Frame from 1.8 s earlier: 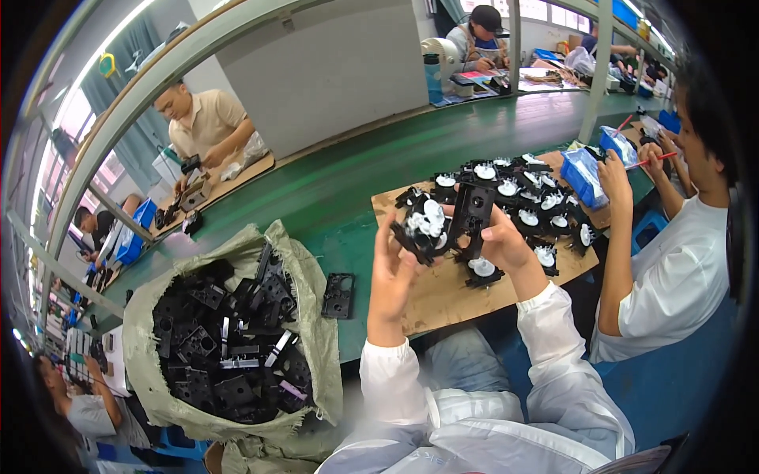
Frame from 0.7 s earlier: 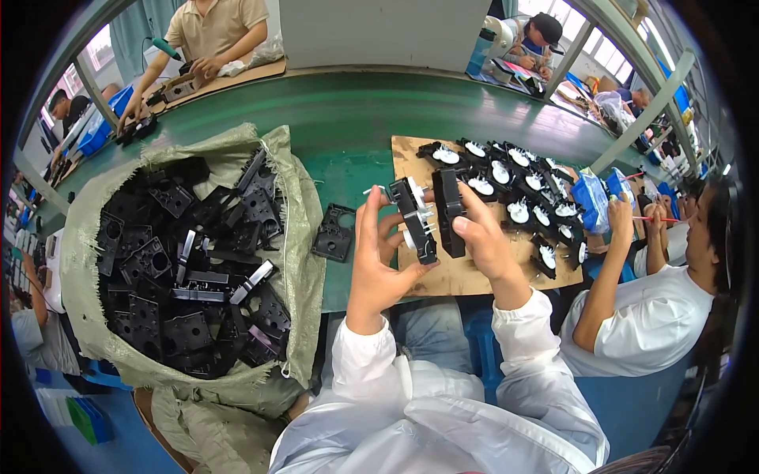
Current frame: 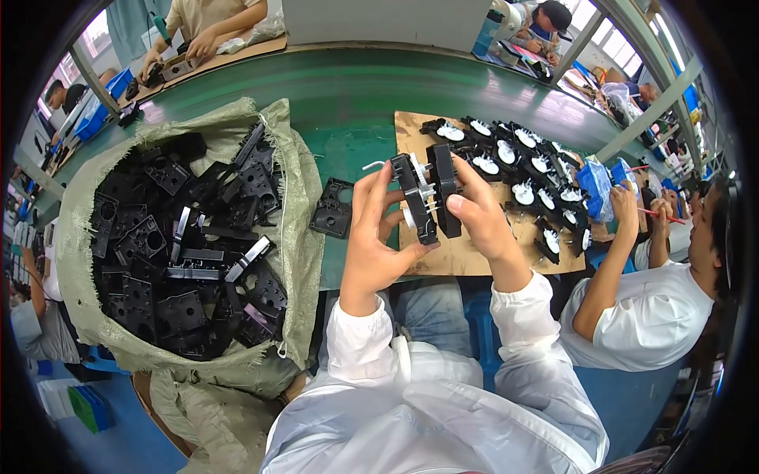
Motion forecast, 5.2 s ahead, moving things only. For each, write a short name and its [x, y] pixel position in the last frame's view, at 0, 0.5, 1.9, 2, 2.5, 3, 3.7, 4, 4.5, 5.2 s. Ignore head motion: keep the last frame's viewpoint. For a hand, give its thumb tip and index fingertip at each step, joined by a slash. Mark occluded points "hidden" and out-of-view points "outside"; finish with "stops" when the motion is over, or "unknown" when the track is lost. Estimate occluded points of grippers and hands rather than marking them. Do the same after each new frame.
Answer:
black mechanism with white gears: [415, 198] [422, 203] [386, 95] [378, 84] stops
black plastic cover: [445, 191] [441, 197] [393, 85] [382, 78] stops
black plastic cover: [334, 207] [334, 207] [334, 207] [331, 201] [394, 178] [556, 214] [553, 242] [498, 237] [467, 233] [462, 221]
black mechanism with white gears: [491, 226] [491, 226] [491, 226] [491, 226] [491, 226] [491, 226] [492, 236] [445, 243] [436, 240] [442, 238]
left hand: [434, 248]/[389, 165] [431, 247]/[408, 174] [380, 221]/[347, 182] [358, 227]/[329, 194] [412, 213]/[374, 172] [487, 259]/[473, 242] [483, 238]/[479, 241] [414, 213]/[424, 217] [407, 210]/[419, 217] [417, 211]/[426, 218]
right hand: [445, 201]/[436, 156] [446, 211]/[432, 160] [419, 49]/[419, 74] [405, 46]/[413, 66] [427, 78]/[415, 95] [561, 230]/[572, 195] [563, 261]/[567, 231] [499, 259]/[504, 214] [473, 252]/[474, 207] unknown

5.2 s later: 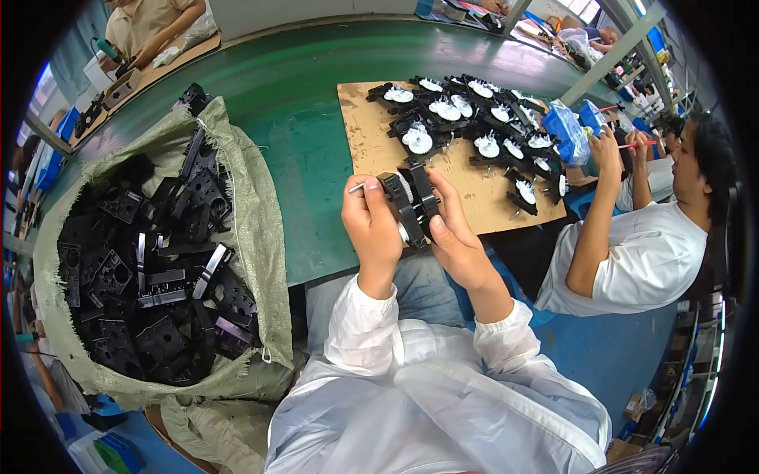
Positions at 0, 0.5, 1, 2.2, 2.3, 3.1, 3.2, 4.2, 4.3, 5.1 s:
black plastic cover: [416, 188] [409, 179] [352, 152] [132, 90] stops
black mechanism with white gears: [401, 210] [392, 179] [344, 163] [132, 98] stops
bunch of black plastic covers: hidden hidden hidden hidden hidden hidden hidden [200, 238] [198, 233] [263, 182]
left hand: [371, 184]/[383, 190] [408, 188]/[398, 170] [395, 187]/[360, 160] [208, 363]/[189, 343] [159, 391]/[138, 378] [165, 354]/[110, 352] [169, 355]/[112, 343] [183, 313]/[152, 337] [181, 309]/[150, 333] [175, 306]/[142, 345]

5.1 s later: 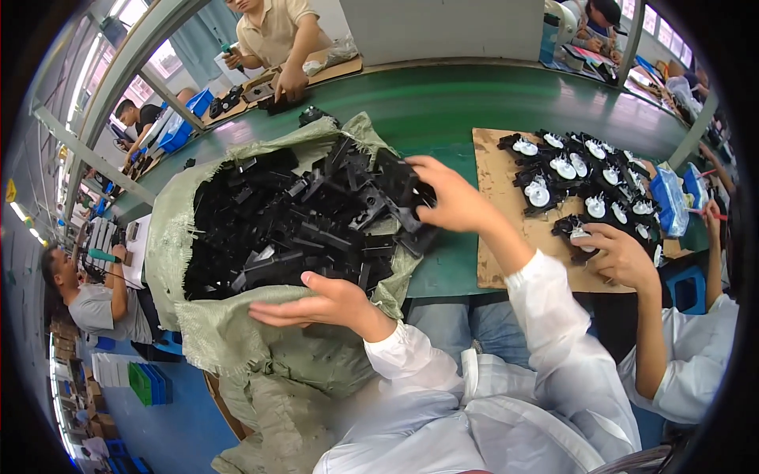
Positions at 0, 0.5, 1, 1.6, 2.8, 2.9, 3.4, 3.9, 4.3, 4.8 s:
black plastic cover: [415, 192] [457, 197] [482, 208] [592, 245] [605, 273] [591, 263] [532, 246] [526, 241] stops
black mechanism with white gears: [576, 237] [576, 237] [576, 237] hidden [547, 257] [535, 257] [506, 252] stops
bunch of black plastic covers: [401, 204] [428, 219] stops
left hand: [298, 282]/[253, 303] [331, 251]/[293, 242] [328, 270]/[307, 260] [544, 267]/[532, 274] [538, 249]/[536, 244] [511, 243]/[516, 239] [469, 226]/[483, 229] [469, 224]/[483, 227] [475, 223]/[487, 226] [479, 223]/[492, 226]
right hand: [423, 212]/[404, 182] [463, 222]/[456, 191] [490, 221]/[497, 185] [589, 254]/[605, 253] [622, 284]/[623, 251] [611, 277]/[608, 244] [542, 268]/[535, 228] [537, 267]/[531, 227] stops

